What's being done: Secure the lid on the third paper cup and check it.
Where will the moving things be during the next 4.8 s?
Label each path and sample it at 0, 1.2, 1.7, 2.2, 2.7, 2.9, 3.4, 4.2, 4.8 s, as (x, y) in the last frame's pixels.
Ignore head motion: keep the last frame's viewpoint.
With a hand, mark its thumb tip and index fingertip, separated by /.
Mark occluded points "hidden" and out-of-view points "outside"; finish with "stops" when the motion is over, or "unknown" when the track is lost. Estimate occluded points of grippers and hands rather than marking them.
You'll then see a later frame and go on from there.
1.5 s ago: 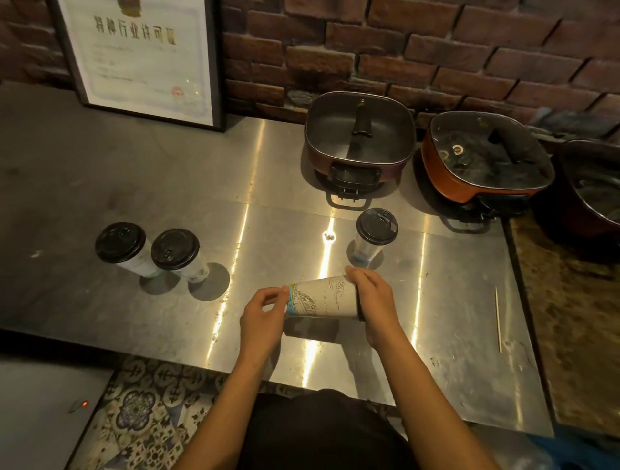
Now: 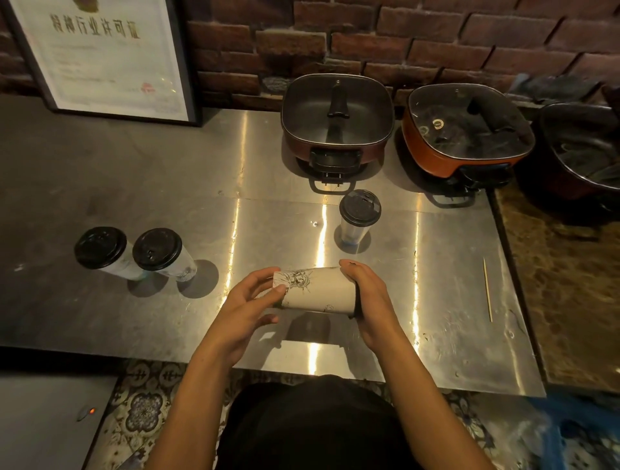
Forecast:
paper cup with black lid: (317, 290) (320, 288) (321, 290) (325, 289) (324, 290) (322, 286) (328, 276) (275, 254) (149, 296)
left hand: (282, 284)/(283, 271) (284, 290)/(281, 275) (286, 286)/(286, 277) (292, 293)/(284, 273) (293, 292)/(289, 271) (288, 287)/(285, 265) (317, 272)/(303, 238) (245, 245)/(244, 208) (105, 310)/(119, 295)
right hand: (342, 264)/(334, 264) (346, 261)/(340, 259) (345, 262)/(343, 258) (348, 260)/(345, 260) (349, 259)/(345, 257) (349, 260)/(345, 257) (355, 261)/(340, 260) (308, 241)/(281, 241) (149, 292)/(146, 274)

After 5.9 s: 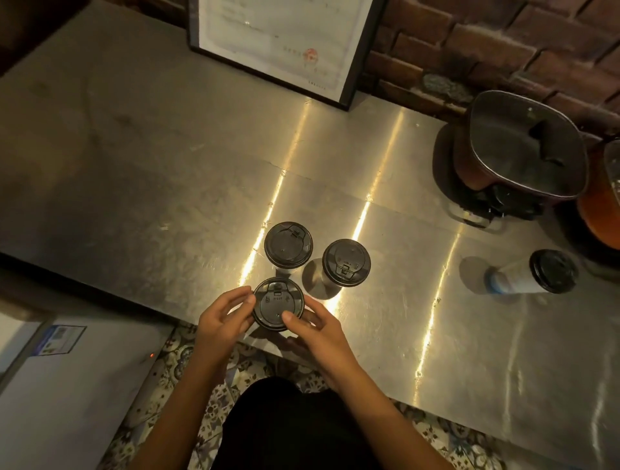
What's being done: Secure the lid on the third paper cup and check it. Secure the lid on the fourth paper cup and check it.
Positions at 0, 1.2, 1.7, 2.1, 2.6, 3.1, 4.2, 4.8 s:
paper cup with black lid: (535, 273) (535, 273) (505, 315) (487, 352) (480, 349) (475, 347) (470, 349) (475, 347)
left hand: (254, 300)/(254, 289) (575, 250)/(550, 249) (529, 314)/(521, 300) (507, 356)/(512, 337) (518, 307)/(510, 315) (500, 315)/(501, 324) (482, 313)/(477, 319) (513, 298)/(511, 313)
right hand: (280, 315)/(293, 295) (601, 265)/(592, 263) (575, 327)/(564, 315) (553, 362)/(543, 346) (544, 324)/(522, 323) (532, 321)/(510, 332) (528, 323)/(506, 329) (540, 330)/(525, 322)

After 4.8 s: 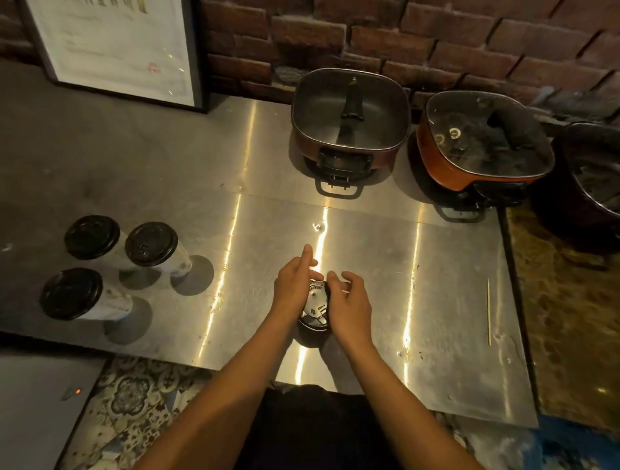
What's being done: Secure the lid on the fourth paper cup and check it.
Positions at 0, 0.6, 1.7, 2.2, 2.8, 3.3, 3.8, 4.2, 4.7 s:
paper cup with black lid: (316, 306) (300, 308) (321, 330) (316, 328) (318, 324) (322, 322) (322, 318) stops
left hand: (305, 245)/(319, 262) (275, 259)/(296, 269) (286, 324)/(287, 315) (288, 316)/(289, 309) (291, 312)/(290, 304) (295, 318)/(291, 303) (295, 319)/(291, 297) (293, 309)/(292, 299) (293, 313)/(293, 296)
right hand: (333, 272)/(340, 269) (288, 313)/(289, 295) (350, 305)/(340, 298) (345, 305)/(339, 297) (347, 301)/(342, 292) (345, 298)/(345, 289) (349, 297)/(346, 287) stops

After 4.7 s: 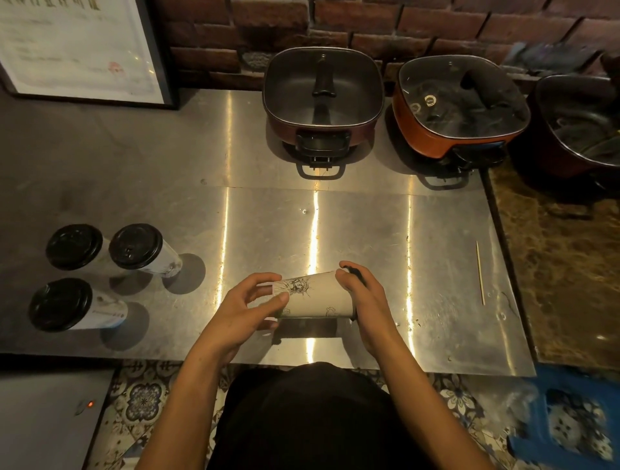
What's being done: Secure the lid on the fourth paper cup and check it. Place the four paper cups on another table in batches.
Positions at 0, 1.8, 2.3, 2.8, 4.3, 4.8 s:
paper cup with black lid: (77, 306) (77, 306) (77, 306) (77, 306) (191, 403) outside
paper cup with black lid: (315, 296) (256, 280) (153, 301) (128, 300) (249, 465) outside
left hand: (286, 295)/(284, 279) (215, 267)/(213, 247) (118, 303)/(134, 293) (108, 303)/(122, 292) (191, 437)/(206, 371) outside
right hand: (339, 271)/(337, 262) (291, 253)/(263, 266) (164, 291)/(156, 275) (130, 291)/(137, 275) (227, 456)/(266, 445) outside

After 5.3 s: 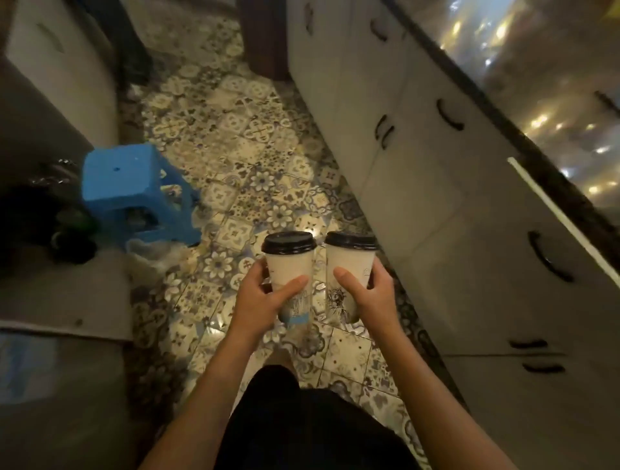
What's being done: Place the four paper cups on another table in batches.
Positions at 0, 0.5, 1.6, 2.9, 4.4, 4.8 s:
paper cup with black lid: (290, 275) (425, 174) outside outside hidden hidden
paper cup with black lid: (349, 274) (475, 200) outside outside hidden hidden
left hand: (304, 280)/(287, 257) (436, 179)/(424, 161) outside outside unknown
right hand: (337, 270)/(347, 255) (473, 188)/(481, 191) outside outside unknown

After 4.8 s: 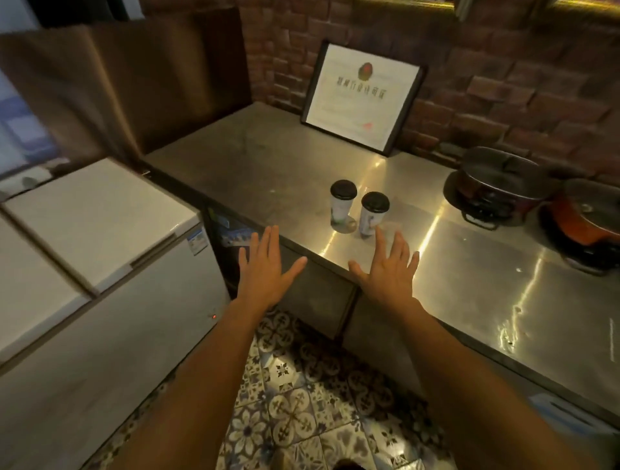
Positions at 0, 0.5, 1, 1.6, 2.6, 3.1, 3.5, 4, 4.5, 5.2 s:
paper cup with black lid: (342, 201) (342, 201) (341, 199) (343, 194) (274, 179) (91, 273) outside hidden hidden hidden
paper cup with black lid: (372, 213) (372, 213) (373, 212) (368, 198) (310, 179) (165, 241) outside hidden hidden hidden
left hand: (303, 256)/(273, 226) (342, 220)/(318, 209) (357, 211)/(330, 198) (350, 189)/(322, 191) (289, 182)/(262, 172) (129, 278)/(51, 277) outside unknown
right hand: (352, 258)/(379, 229) (373, 230)/(404, 217) (358, 218)/(382, 208) (358, 202)/(374, 192) (303, 183)/(314, 171) (158, 263)/(169, 229) outside unknown

